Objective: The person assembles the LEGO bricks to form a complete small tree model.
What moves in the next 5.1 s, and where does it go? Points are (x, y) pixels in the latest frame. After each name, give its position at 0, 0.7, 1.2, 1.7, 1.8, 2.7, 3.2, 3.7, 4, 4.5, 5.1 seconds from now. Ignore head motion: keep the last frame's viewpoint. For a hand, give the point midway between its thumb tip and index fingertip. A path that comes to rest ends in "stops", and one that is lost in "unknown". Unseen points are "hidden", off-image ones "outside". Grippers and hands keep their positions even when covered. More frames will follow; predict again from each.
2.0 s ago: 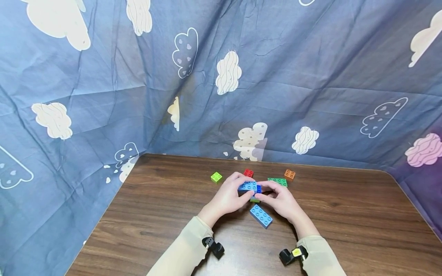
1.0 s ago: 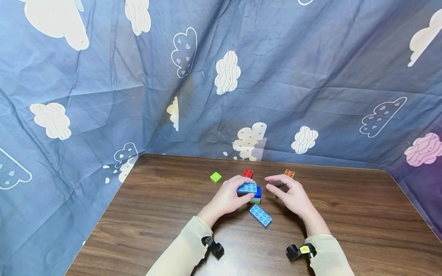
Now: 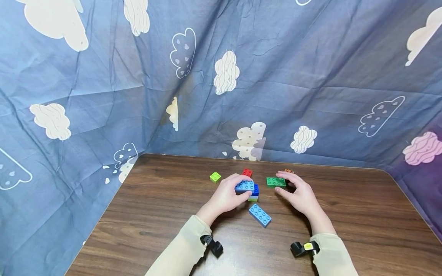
long green LEGO brick: (276, 182) (274, 184) (273, 186) (273, 186) (273, 186) (274, 185) (272, 181) (269, 183) (266, 185) stops
right hand: (284, 181) (279, 183) (278, 186) (278, 186) (278, 186) (278, 184) (275, 180) (271, 183) (268, 185) stops

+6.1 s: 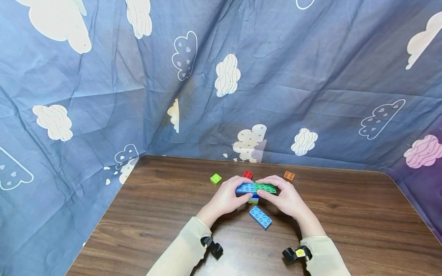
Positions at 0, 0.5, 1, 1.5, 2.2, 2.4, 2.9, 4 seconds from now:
blue and lime LEGO tree assembly: (253, 193) (253, 193) (253, 194) (253, 193) (254, 191) (255, 190) (255, 189) (259, 185)
long green LEGO brick: (265, 188) (265, 188) (265, 188) (266, 188) (267, 187) (268, 185) (268, 184) (272, 182)
left hand: (259, 189) (259, 189) (259, 189) (259, 189) (258, 185) (256, 183) (254, 182) (254, 197)
right hand: (265, 188) (264, 187) (264, 188) (263, 188) (266, 185) (269, 183) (271, 185) (274, 180)

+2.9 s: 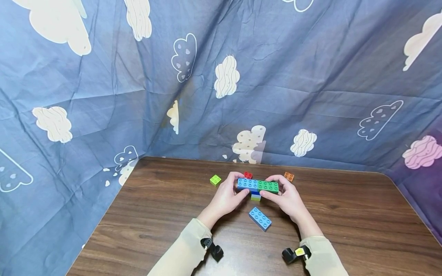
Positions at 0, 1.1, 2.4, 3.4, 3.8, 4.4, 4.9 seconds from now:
long light blue LEGO brick: (260, 219) (260, 219) (260, 219) (258, 217) (257, 216) (259, 209) (252, 190)
left hand: (253, 183) (253, 198) (269, 221) (267, 220) (267, 219) (270, 210) (263, 192)

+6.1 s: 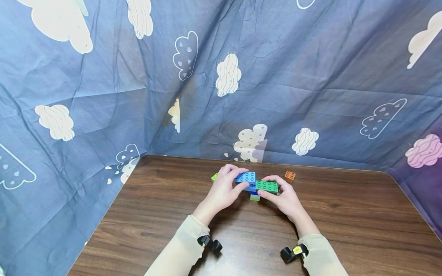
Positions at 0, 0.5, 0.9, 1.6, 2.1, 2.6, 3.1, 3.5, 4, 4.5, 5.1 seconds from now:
left hand: (255, 177) (258, 180) (260, 181) (260, 182) (260, 182) (260, 182) (260, 182) (260, 182) (257, 182) (258, 183) (259, 185)

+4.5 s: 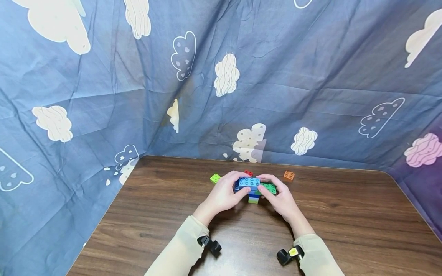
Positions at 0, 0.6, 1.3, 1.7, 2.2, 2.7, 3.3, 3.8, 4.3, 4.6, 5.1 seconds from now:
right hand: (264, 182) (264, 184) (265, 184) (265, 184) (264, 184) (264, 185) (268, 182) (295, 175) (300, 175) (296, 178) (296, 184)

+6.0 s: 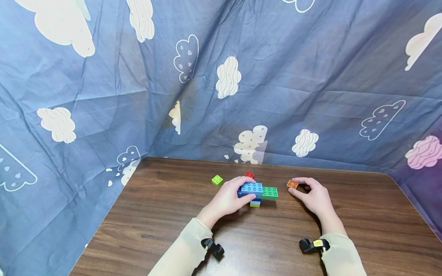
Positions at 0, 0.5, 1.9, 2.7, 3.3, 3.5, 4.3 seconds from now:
small orange LEGO brick: (292, 185) (294, 184) (279, 174) (270, 180) (270, 187) stops
right hand: (298, 184) (299, 184) (286, 174) (275, 181) (275, 187) stops

